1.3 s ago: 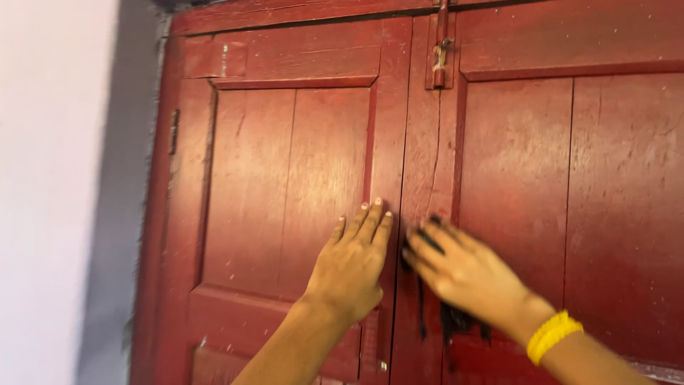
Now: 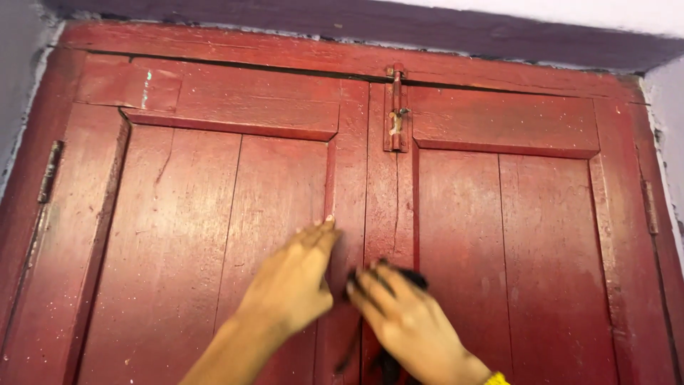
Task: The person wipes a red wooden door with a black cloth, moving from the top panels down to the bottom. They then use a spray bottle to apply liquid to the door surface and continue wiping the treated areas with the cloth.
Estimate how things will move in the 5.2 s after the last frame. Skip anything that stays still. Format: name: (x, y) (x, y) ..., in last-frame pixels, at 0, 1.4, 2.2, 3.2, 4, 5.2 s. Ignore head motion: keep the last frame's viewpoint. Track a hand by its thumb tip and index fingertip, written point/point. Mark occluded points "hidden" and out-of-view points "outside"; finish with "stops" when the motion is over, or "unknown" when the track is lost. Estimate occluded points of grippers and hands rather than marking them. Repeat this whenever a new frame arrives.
black cloth: (385, 310) (369, 233) (377, 338) (381, 367) outside outside
left hand: (311, 286)/(329, 229) (313, 232)/(322, 173) (320, 275)/(309, 236) (332, 330)/(310, 280) (380, 364)/(346, 309) (409, 359)/(392, 316)
right hand: (375, 314)/(354, 283) (360, 196)/(347, 178) (363, 308)/(337, 286) (366, 354)/(349, 330) outside/(406, 378) outside/(433, 375)

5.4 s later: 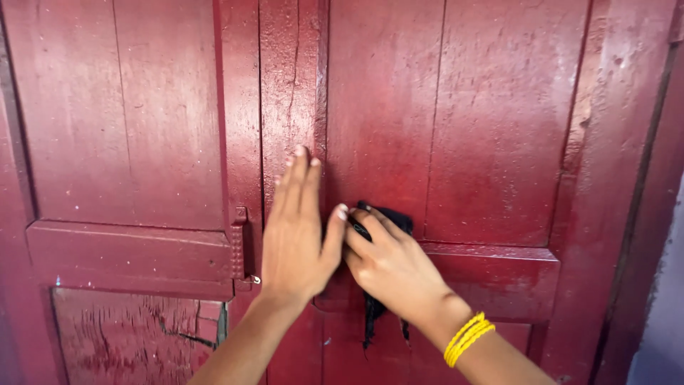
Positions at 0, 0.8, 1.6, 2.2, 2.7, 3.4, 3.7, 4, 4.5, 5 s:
black cloth: (381, 257) (534, 265) (435, 268) (343, 213) (417, 224) (475, 200) (470, 240) (499, 246) (511, 211) (521, 204)
left hand: (338, 205)/(308, 157) (349, 228)/(324, 175) (339, 229)/(328, 171) (324, 196)/(310, 139) (325, 221)/(328, 136) (378, 201)/(371, 131) (395, 187)/(391, 129) (384, 185)/(390, 127) (386, 188)/(390, 128) (393, 195)/(395, 127)
right hand: (362, 260)/(350, 236) (541, 249)/(509, 224) (438, 285)/(397, 245) (351, 209)/(339, 163) (423, 201)/(390, 172) (491, 192)/(452, 155) (488, 240)/(453, 202) (516, 231)/(477, 203) (539, 202)/(515, 166) (550, 202)/(525, 170)

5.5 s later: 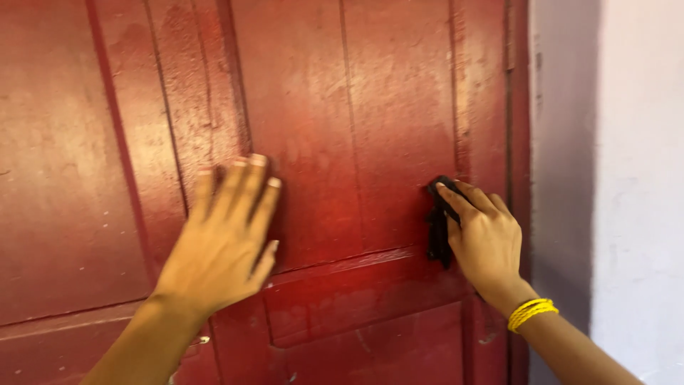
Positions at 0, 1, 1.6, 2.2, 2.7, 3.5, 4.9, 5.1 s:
black cloth: (440, 219) (270, 211) (338, 265) (426, 241) (402, 246) (199, 286) (278, 250) (308, 263)
left hand: (273, 240)/(272, 174) (235, 219)/(232, 180) (251, 231)/(232, 179) (240, 243)/(223, 190) (214, 250)/(197, 200) (158, 246)/(148, 198) (252, 275)/(242, 221) (257, 282)/(245, 223)
right hand: (456, 216)/(445, 185) (279, 201)/(255, 171) (352, 255)/(323, 233) (440, 225)/(424, 204) (416, 239)/(415, 218) (210, 272)/(191, 244) (300, 250)/(273, 227) (332, 271)/(300, 252)

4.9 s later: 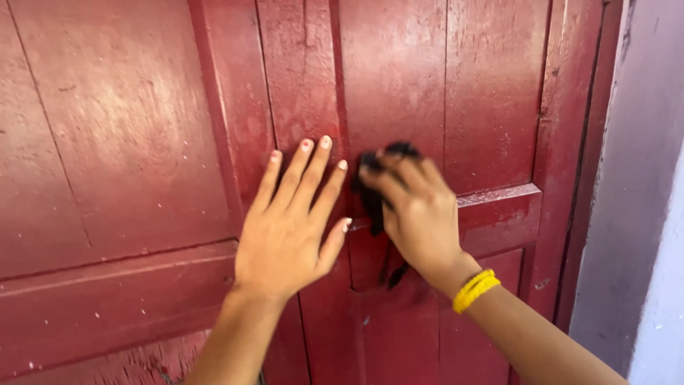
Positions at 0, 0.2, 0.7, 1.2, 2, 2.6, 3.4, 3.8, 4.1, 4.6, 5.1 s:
black cloth: (383, 192) (409, 207) (525, 187) (457, 213) (328, 308) outside outside outside outside hidden hidden
clear spray bottle with white nozzle: hidden hidden hidden hidden hidden hidden outside outside outside outside (443, 329)
left hand: (347, 220)/(337, 162) (349, 228)/(337, 165) (328, 245)/(322, 189) (304, 237)/(276, 183) (305, 248)/(279, 195) outside/(430, 349) outside outside outside outside/(472, 356) (325, 330)/(297, 221)
right hand: (392, 196)/(368, 170) (421, 218)/(392, 198) (519, 195)/(503, 170) (459, 226)/(446, 197) (337, 316)/(312, 301) outside/(431, 358) outside outside outside outside/(479, 303) (415, 313)/(434, 232)

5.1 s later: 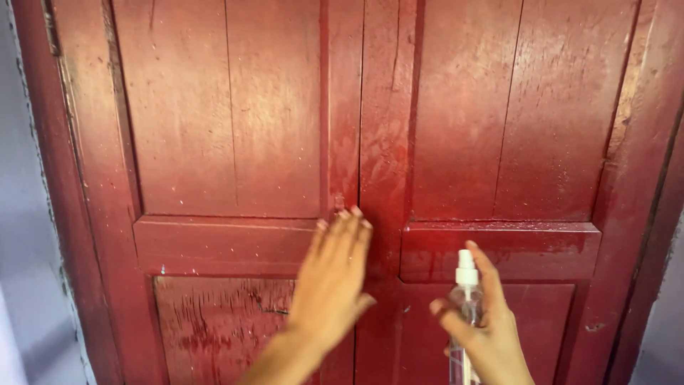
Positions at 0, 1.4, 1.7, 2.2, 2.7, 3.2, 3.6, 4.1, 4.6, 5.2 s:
clear spray bottle with white nozzle: (466, 326) (442, 293) (415, 287) (421, 303) (386, 289) (472, 323) (479, 336) (537, 338) (564, 344) (499, 327)
left hand: (371, 300)/(364, 216) (319, 237)/(335, 200) (316, 237)/(333, 200) (315, 237)/(334, 199) (313, 240)/(330, 204) (313, 236)/(331, 201) (306, 242)/(331, 202) (368, 264)/(331, 202) (372, 276)/(335, 201) (369, 290)/(336, 202)
right hand: (446, 310)/(476, 249) (448, 303)/(420, 227) (421, 289)/(394, 225) (424, 313)/(393, 235) (385, 294)/(360, 227) (450, 322)/(440, 247) (456, 330)/(455, 248) (514, 325)/(528, 258) (541, 329)/(573, 252) (483, 318)/(498, 244)

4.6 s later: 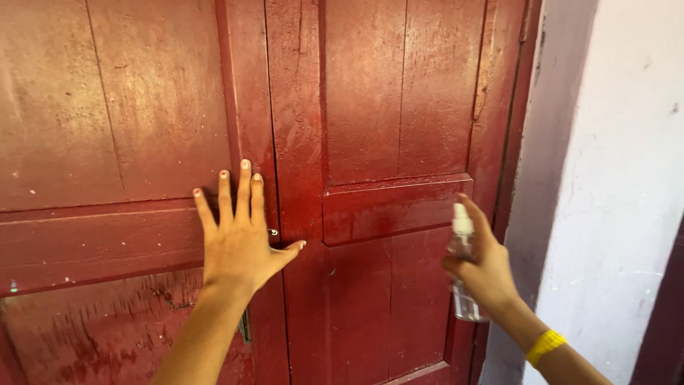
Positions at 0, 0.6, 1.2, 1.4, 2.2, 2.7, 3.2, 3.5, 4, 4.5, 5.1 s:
clear spray bottle with white nozzle: (466, 267) (420, 266) (462, 261) (461, 261) (479, 249) (494, 247) (508, 240) (517, 227) (524, 237) (501, 260) (472, 260)
left hand: (303, 246)/(255, 174) (301, 260)/(256, 175) stops
right hand: (448, 262)/(465, 196) (405, 263)/(411, 198) (445, 255)/(466, 190) (443, 255)/(459, 196) (462, 242)/(480, 191) (481, 241)/(500, 191) (498, 233)/(509, 181) (505, 221)/(526, 168) (515, 233)/(528, 177) (481, 253)/(492, 202) (452, 258)/(460, 196)

